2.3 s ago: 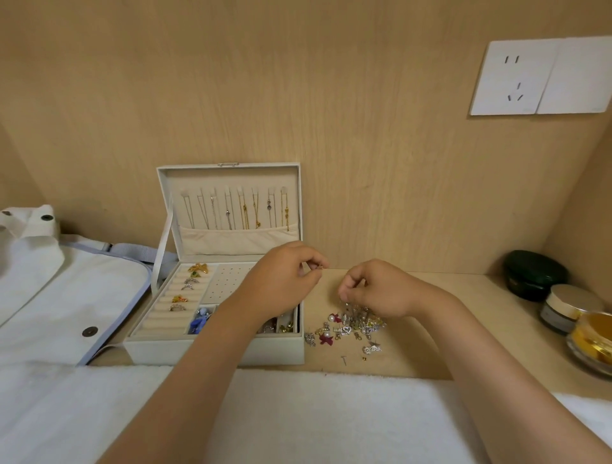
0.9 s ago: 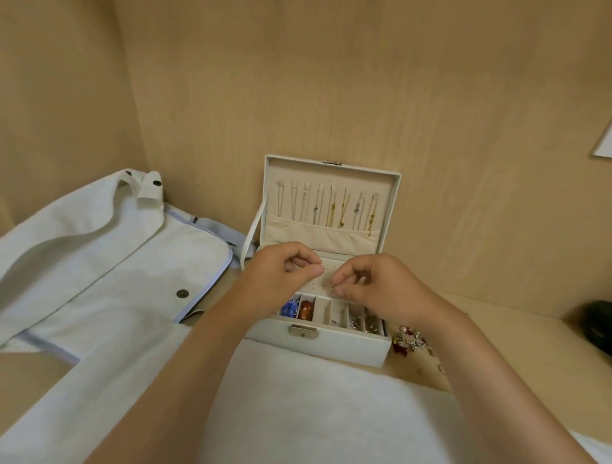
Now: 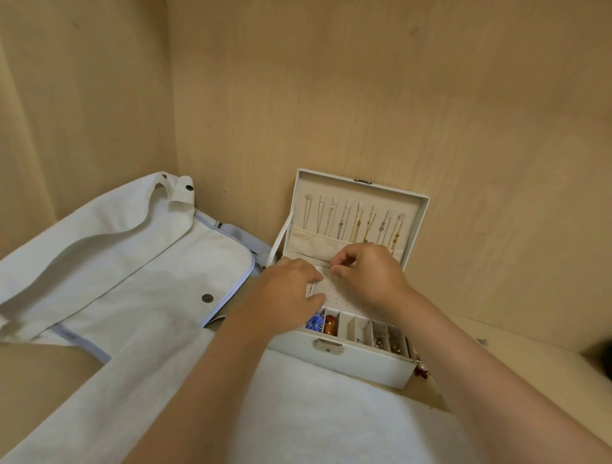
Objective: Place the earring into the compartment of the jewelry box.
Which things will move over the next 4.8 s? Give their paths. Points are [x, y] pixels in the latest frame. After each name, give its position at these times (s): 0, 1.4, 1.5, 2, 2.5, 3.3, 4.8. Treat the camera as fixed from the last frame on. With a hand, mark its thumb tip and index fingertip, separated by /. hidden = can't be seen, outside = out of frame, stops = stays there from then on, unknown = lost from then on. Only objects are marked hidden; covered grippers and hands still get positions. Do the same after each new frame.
small silver earring: hidden [491, 343] [491, 343] [488, 342] [485, 321] [450, 313] [349, 279]
left hand: [324, 290]/[324, 271] [394, 287]/[399, 276] [426, 292]/[429, 283] [458, 322]/[467, 314] [464, 320]/[470, 309] [451, 304]/[439, 310] [335, 298]/[342, 290]
right hand: [332, 266]/[330, 267] [448, 289]/[434, 283] [470, 305]/[458, 299] [487, 346]/[478, 329] [479, 320]/[483, 322] [445, 320]/[438, 316] [347, 278]/[346, 275]

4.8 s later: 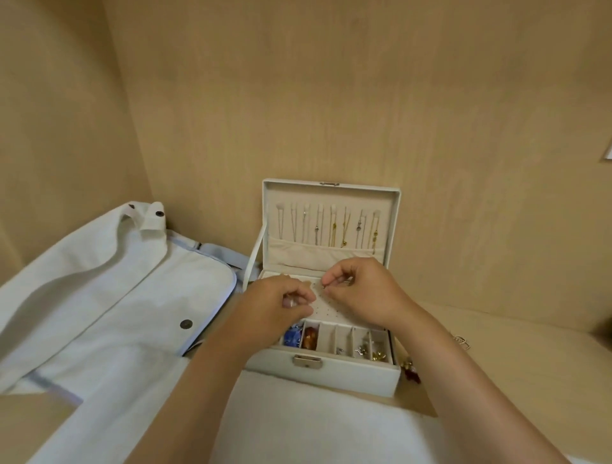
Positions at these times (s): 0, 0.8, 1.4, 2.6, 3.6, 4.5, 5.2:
small silver earring: [324, 288] [300, 282] [307, 281] [288, 265] [304, 300] [303, 303] hidden
left hand: [314, 308]/[318, 300] [297, 283]/[300, 277] [299, 288]/[303, 276] [283, 263]/[292, 275] [296, 297]/[305, 294] [298, 300]/[305, 294] [324, 298]/[329, 282]
right hand: [325, 286]/[322, 284] [297, 292]/[302, 274] [308, 284]/[308, 279] [298, 277]/[292, 256] [307, 298]/[308, 298] [308, 302]/[309, 303] [380, 287]/[368, 287]

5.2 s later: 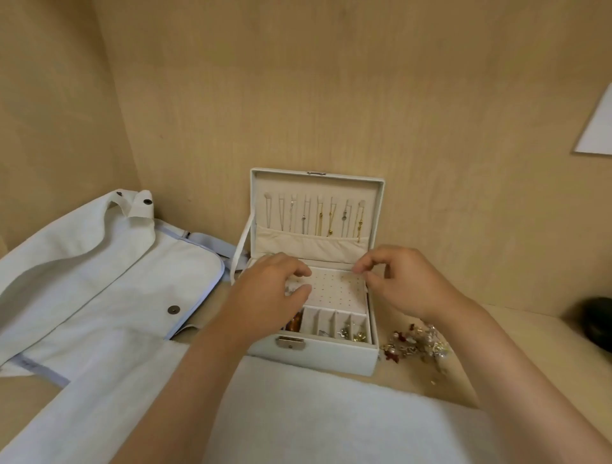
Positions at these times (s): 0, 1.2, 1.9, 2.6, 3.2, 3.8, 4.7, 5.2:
red earring with pearl: hidden [407, 337] [405, 336] [367, 300] [333, 268] [290, 259] [300, 266] [286, 277]
small red and gold earring: hidden [411, 296] hidden hidden hidden [304, 300] stops
left hand: [309, 283]/[314, 268] [415, 307]/[414, 286] [392, 288]/[389, 284] [373, 285]/[375, 281] [316, 300]/[320, 290] [295, 267]/[293, 253] [290, 290]/[290, 271] [289, 286]/[287, 270]
right hand: [362, 273]/[351, 272] [412, 287]/[412, 298] [397, 333]/[395, 327] [394, 311]/[390, 315] [336, 263]/[327, 265] [302, 258]/[295, 255] [304, 266]/[300, 264] [289, 274]/[284, 273]

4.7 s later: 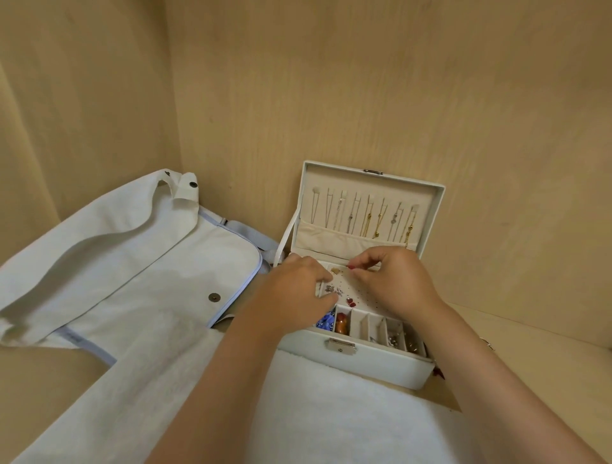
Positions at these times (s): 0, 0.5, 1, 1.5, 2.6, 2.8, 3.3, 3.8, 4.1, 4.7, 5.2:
red earring with pearl: [349, 267] [333, 277] stops
small red and gold earring: [351, 302] [351, 302] [351, 302] [351, 302] [351, 302] [351, 303] [351, 269] [350, 263] [347, 260] stops
left hand: [337, 290]/[334, 270] [335, 286]/[331, 269] [334, 285]/[330, 270] [332, 283]/[329, 267] [334, 281]/[336, 260] [333, 284]/[340, 265] [349, 267]/[361, 255] [345, 260]/[351, 262] [345, 258]/[348, 259] [345, 256]/[350, 245] [341, 254]/[346, 253]
right hand: [351, 267]/[347, 265] [334, 274]/[328, 272] [337, 273]/[329, 271] [335, 276]/[331, 275] [346, 273]/[337, 263] [347, 291]/[351, 296] [356, 263]/[350, 265] [354, 257]/[352, 255] [347, 262]/[350, 258] [353, 256]/[347, 251] [348, 270]/[346, 255]

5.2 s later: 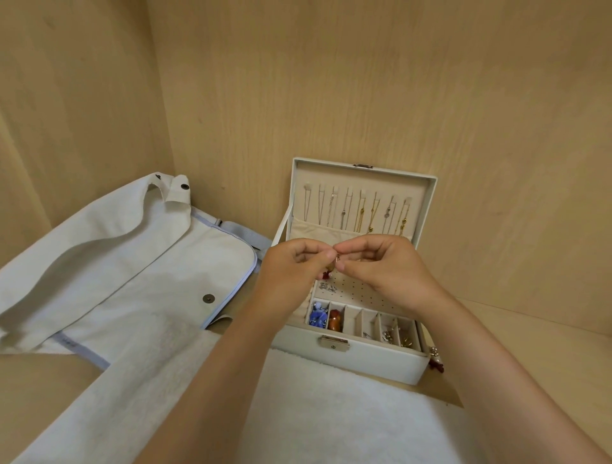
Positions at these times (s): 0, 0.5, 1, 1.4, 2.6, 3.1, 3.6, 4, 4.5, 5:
small red and gold earring: [337, 255] [338, 254] [346, 258] [341, 272] [344, 279] stops
red flower earring with pearl: [436, 365] [436, 365] [436, 365] [436, 365] [436, 365] [436, 365] [435, 362] [446, 329] [467, 302] [464, 334]
left hand: [332, 251]/[336, 249] [334, 249]/[329, 244] [329, 261]/[337, 254] [330, 284]/[335, 261] [364, 283]/[363, 262] [444, 332]/[442, 305] [444, 337]/[441, 306] [459, 346]/[456, 316] [487, 315]/[493, 302] [475, 341]/[474, 336]
right hand: [339, 267]/[337, 251] [338, 260]/[333, 249] [348, 258]/[348, 252] [348, 266]/[342, 268] [404, 281]/[395, 273] [451, 357]/[441, 355] [439, 369]/[437, 361] [454, 332]/[453, 336] [475, 300]/[471, 305] [491, 389]/[478, 370]

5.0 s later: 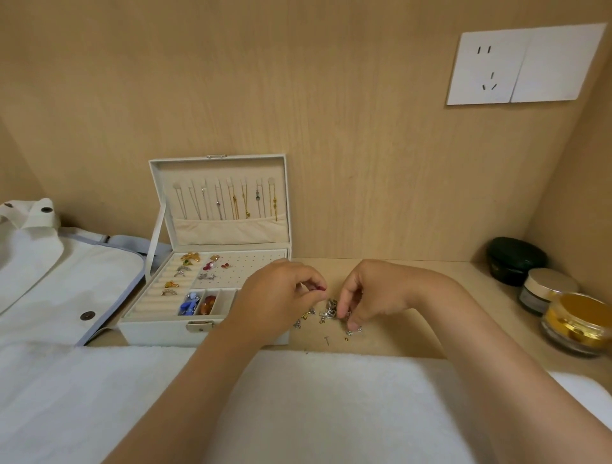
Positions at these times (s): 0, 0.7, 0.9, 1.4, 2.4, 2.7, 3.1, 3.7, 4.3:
red flower earring with pearl: [321, 289] [310, 278] [282, 259] [264, 255] [231, 247] [220, 242] [206, 242] [192, 244] [213, 270]
left hand: [326, 292]/[326, 288] [307, 277]/[308, 275] [287, 263]/[289, 257] [251, 258]/[249, 254] [225, 244]/[225, 242] [206, 236]/[216, 236] [198, 249]/[207, 243] [187, 246]/[193, 246] [191, 266]/[207, 247]
right hand: [347, 329]/[337, 316] [318, 286]/[311, 282] [292, 267]/[290, 269] [261, 246]/[258, 242] [241, 246]/[237, 236] [221, 245]/[221, 237] [208, 246]/[206, 235] [191, 251]/[184, 239] [210, 268]/[205, 269]

